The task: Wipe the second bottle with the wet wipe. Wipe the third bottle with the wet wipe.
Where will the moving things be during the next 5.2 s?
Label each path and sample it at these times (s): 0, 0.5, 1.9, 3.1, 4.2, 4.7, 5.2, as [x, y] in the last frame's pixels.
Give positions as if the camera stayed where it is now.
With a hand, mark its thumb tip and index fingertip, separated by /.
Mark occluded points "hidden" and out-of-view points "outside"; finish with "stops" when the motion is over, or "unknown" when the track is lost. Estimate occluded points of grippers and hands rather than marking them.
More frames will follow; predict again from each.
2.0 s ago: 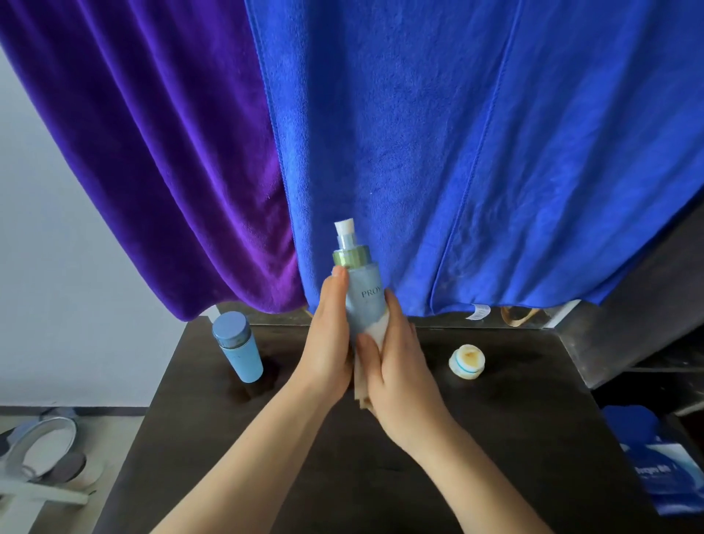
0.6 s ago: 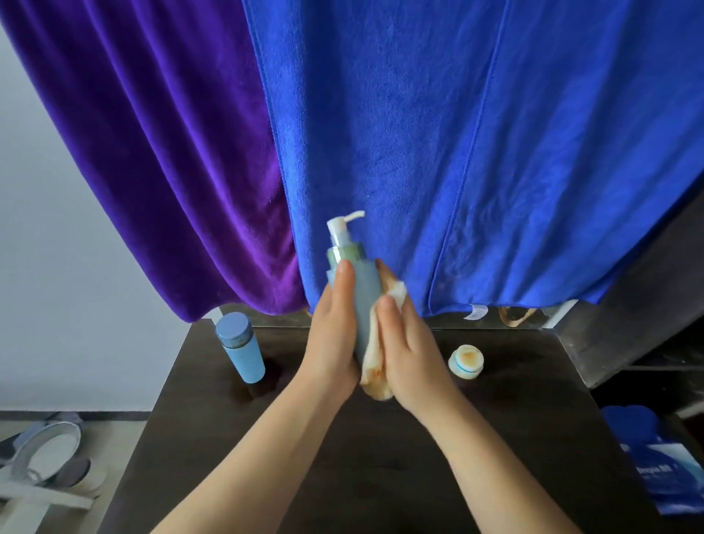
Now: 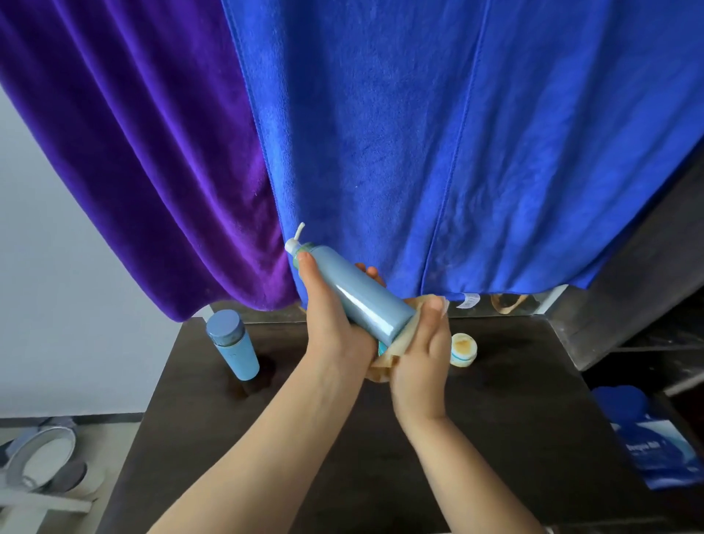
light blue pump bottle: [352, 290] [357, 289] [314, 335] [320, 338] stops
teal jar with rounded triangular lid: [382, 348] [382, 348] [382, 348] [451, 344] [447, 316] [458, 308] [450, 296]
stained wet wipe: [400, 337] [396, 345] [430, 417] [479, 327] [506, 289] [445, 274] [486, 307]
left hand: [308, 245]/[358, 267] [325, 243]/[368, 266] [329, 343]/[316, 326] [462, 368]/[445, 322] [463, 336]/[441, 304] [477, 339]/[466, 283] [481, 328]/[468, 273]
right hand: [430, 291]/[402, 316] [421, 295]/[384, 292] [432, 387]/[430, 390] [479, 316]/[461, 309] [517, 279]/[499, 271] [456, 275]/[428, 276] [464, 281]/[463, 283]

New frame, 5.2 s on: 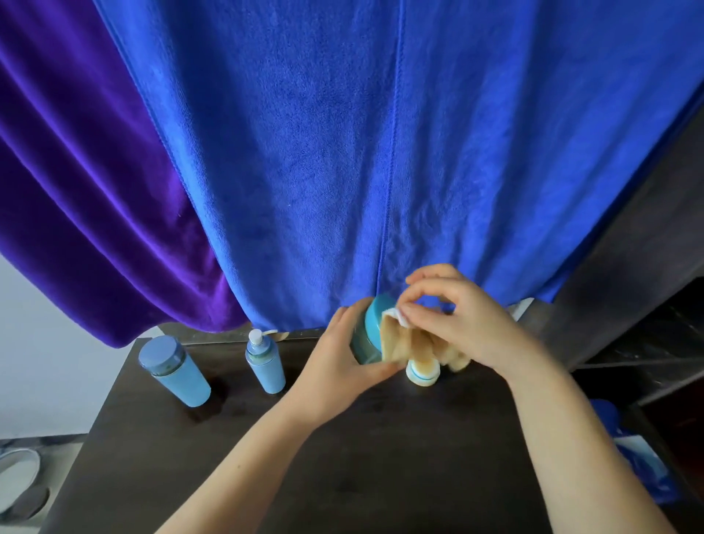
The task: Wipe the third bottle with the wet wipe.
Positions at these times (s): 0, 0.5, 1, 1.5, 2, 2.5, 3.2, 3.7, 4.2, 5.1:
teal jar with rounded triangular lid: [373, 330] [363, 334] [368, 302] [370, 301] [368, 306] [388, 301] [391, 305] [395, 296] [389, 307] [396, 303]
stained wet wipe: [418, 339] [389, 315] [395, 287] [388, 320] [378, 333] [400, 320] [396, 332] [409, 309] [417, 315] [427, 302]
left hand: [414, 362]/[399, 301] [400, 356]/[387, 312] [381, 298]/[404, 294] [378, 296]/[385, 293] [354, 287]/[390, 294] [379, 291]/[395, 288] [360, 286]/[409, 290] [389, 269]/[399, 279] [413, 282]/[394, 293] [410, 294]/[387, 275]
right hand: [397, 309]/[394, 313] [381, 329]/[366, 301] [407, 324]/[400, 285] [396, 296]/[389, 259] [384, 300]/[388, 255] [410, 289]/[410, 250] [400, 305]/[409, 250] [413, 295]/[421, 250] [411, 302]/[410, 260] [414, 282]/[384, 276]

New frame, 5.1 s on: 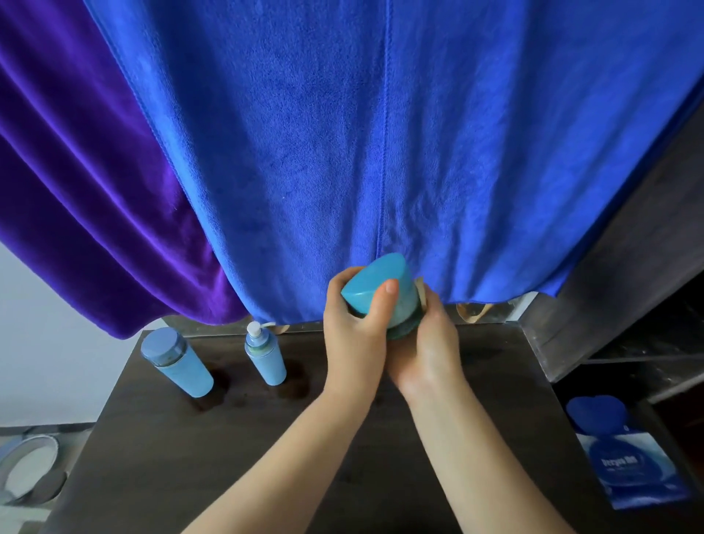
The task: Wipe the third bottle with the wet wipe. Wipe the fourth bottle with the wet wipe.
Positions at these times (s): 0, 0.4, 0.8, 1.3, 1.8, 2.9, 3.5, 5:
teal jar with rounded triangular lid: [385, 295] [381, 302] [360, 313] [360, 315] [359, 331] [345, 365] stops
small white cream jar: hidden hidden hidden [424, 360] [424, 360] [424, 360] [519, 359] [476, 305]
stained wet wipe: [421, 295] [411, 291] [399, 287] [444, 316] [382, 330] [501, 406] [515, 338] [508, 317]
left hand: [398, 286]/[379, 267] [414, 330]/[379, 279] [338, 286]/[373, 298] [381, 300]/[355, 287] [395, 348]/[360, 313] [435, 381]/[398, 349] [536, 385]/[523, 352] [476, 316]/[492, 305]
right hand: [408, 275]/[378, 269] [394, 306]/[369, 305] [385, 295]/[387, 248] [458, 297]/[431, 280] [380, 324]/[369, 292] [518, 394]/[495, 394] [531, 351]/[497, 320] [509, 334]/[513, 280]

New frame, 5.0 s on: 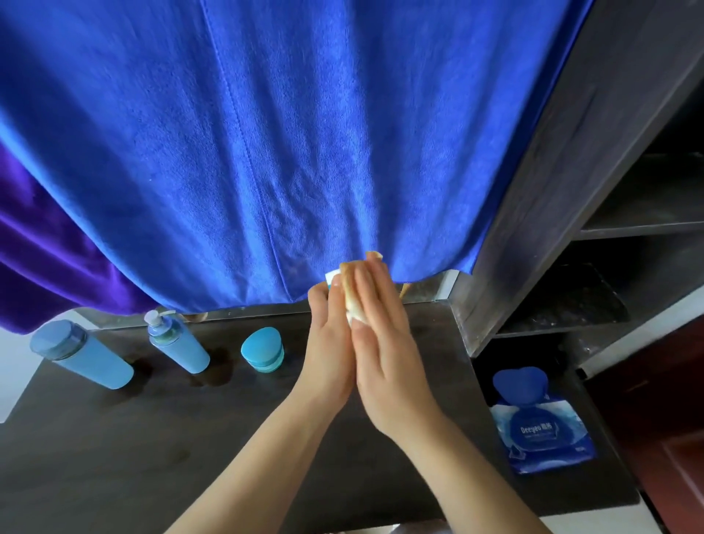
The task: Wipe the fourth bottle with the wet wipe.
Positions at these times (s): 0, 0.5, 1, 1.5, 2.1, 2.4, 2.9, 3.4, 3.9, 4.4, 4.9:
small white cream jar: [338, 284] [359, 288] [340, 279] [367, 295] [354, 280] [348, 282] [361, 287] [394, 297] [386, 289] [350, 283] [345, 276]
stained wet wipe: [353, 295] [383, 281] [358, 299] [398, 273] [381, 275] [373, 272] [390, 265] [399, 269] [408, 274] [417, 278] [359, 324]
left hand: [350, 296]/[362, 283] [357, 276]/[372, 287] [352, 279]/[364, 268] [374, 284]/[367, 285] [327, 261]/[346, 267] [362, 262]/[370, 268] [375, 266]/[372, 272] [398, 287]/[407, 269] [405, 308]/[385, 263] [326, 266]/[353, 266] [323, 262]/[352, 266]
right hand: [357, 312]/[356, 258] [378, 295]/[375, 243] [358, 313]/[349, 261] [392, 278]/[378, 253] [373, 282]/[369, 241] [376, 282]/[353, 243] [385, 278]/[374, 240] [382, 273]/[353, 270] [388, 286]/[356, 279] [422, 277]/[398, 270] [364, 338]/[353, 296]

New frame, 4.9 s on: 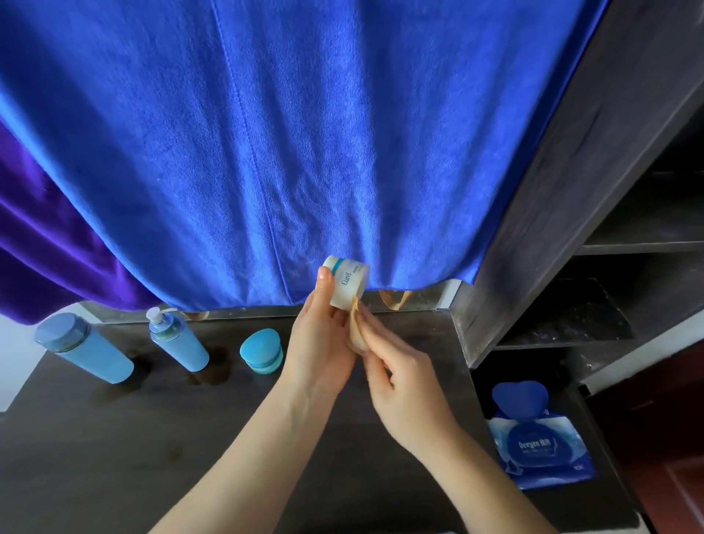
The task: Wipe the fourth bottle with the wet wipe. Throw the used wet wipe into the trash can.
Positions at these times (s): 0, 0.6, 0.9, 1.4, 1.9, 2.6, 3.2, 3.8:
small white cream jar: [344, 282] [358, 286] [386, 310] [365, 320] [342, 349] [351, 380] hidden hidden
stained wet wipe: [356, 330] [407, 329] [402, 295] [400, 363] [433, 378] outside hidden outside
left hand: [323, 267]/[352, 273] [382, 293]/[353, 270] [409, 327]/[391, 280] [380, 336]/[360, 297] [354, 358]/[333, 338] [373, 512]/[388, 488] outside outside
right hand: [361, 345]/[351, 302] [424, 340]/[396, 310] [416, 296]/[387, 273] [419, 363]/[390, 350] [433, 383]/[424, 354] outside/[476, 516] outside outside

